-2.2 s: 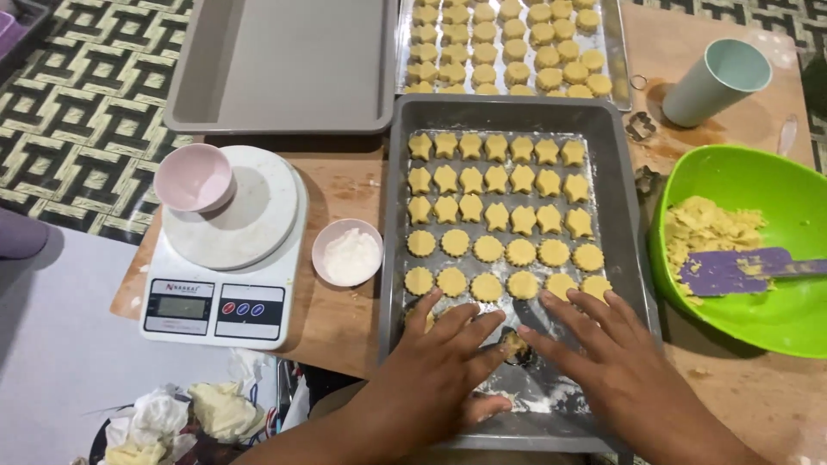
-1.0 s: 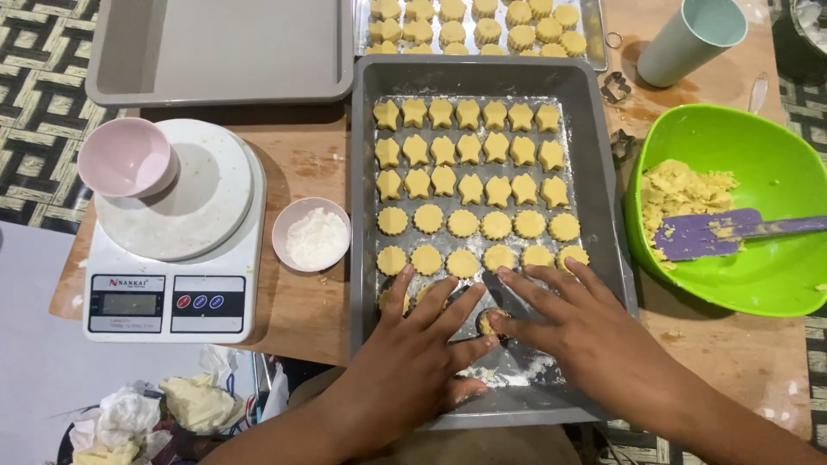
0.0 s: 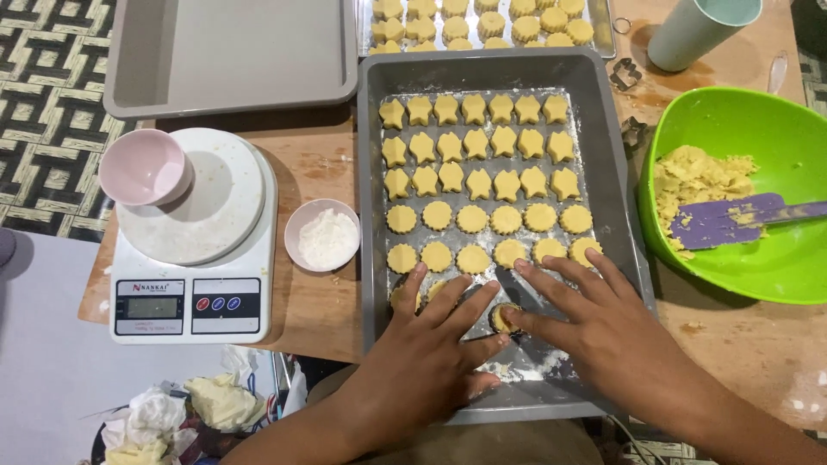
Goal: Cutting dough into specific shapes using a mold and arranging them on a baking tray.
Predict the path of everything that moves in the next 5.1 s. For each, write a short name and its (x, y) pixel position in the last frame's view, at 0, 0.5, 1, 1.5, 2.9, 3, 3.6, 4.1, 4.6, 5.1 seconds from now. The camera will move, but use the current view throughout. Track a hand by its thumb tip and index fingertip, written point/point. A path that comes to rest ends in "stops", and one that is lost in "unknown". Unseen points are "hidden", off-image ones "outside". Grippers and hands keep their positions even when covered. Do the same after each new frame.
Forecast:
left hand: (493, 383)/(502, 340) (492, 376)/(482, 340) (496, 378)/(487, 322) (496, 378)/(499, 322) (496, 380)/(494, 321) (497, 381)/(492, 321) (497, 382)/(496, 319) (497, 384)/(497, 317) (500, 384)/(490, 320) (496, 382)/(504, 311)
right hand: (582, 344)/(508, 315) (574, 333)/(514, 323) (565, 324)/(495, 312) (577, 343)/(517, 318) (571, 359)/(516, 332) (574, 350)/(514, 328) (580, 344)/(506, 317) (585, 337)/(508, 309) (579, 347)/(505, 320) (582, 340)/(511, 309)

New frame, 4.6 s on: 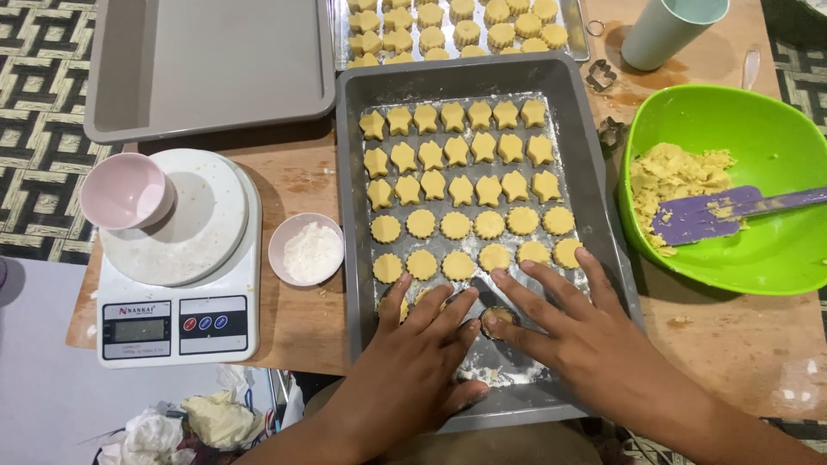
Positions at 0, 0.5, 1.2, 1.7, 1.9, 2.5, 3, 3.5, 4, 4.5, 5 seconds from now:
small pinch of yellow dough: hidden hidden hidden hidden hidden (720, 154) (495, 320) (499, 326) hidden hidden hidden
right hand: (565, 347)/(489, 324) (567, 339)/(494, 313) (604, 301)/(558, 260) (647, 182)/(653, 174) (662, 174)/(667, 183) (713, 160)/(719, 158) (507, 334)/(499, 332) (549, 333)/(510, 317) (547, 323)/(520, 307) (539, 341)/(498, 315) (556, 339)/(495, 323)

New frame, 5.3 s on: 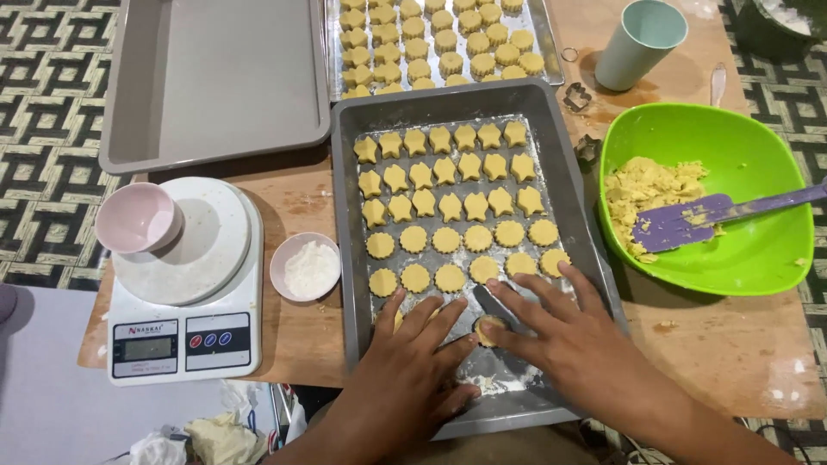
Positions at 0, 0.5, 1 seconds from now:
right hand: (547, 343)/(486, 324) (546, 362)/(489, 341) (525, 346)/(487, 324)

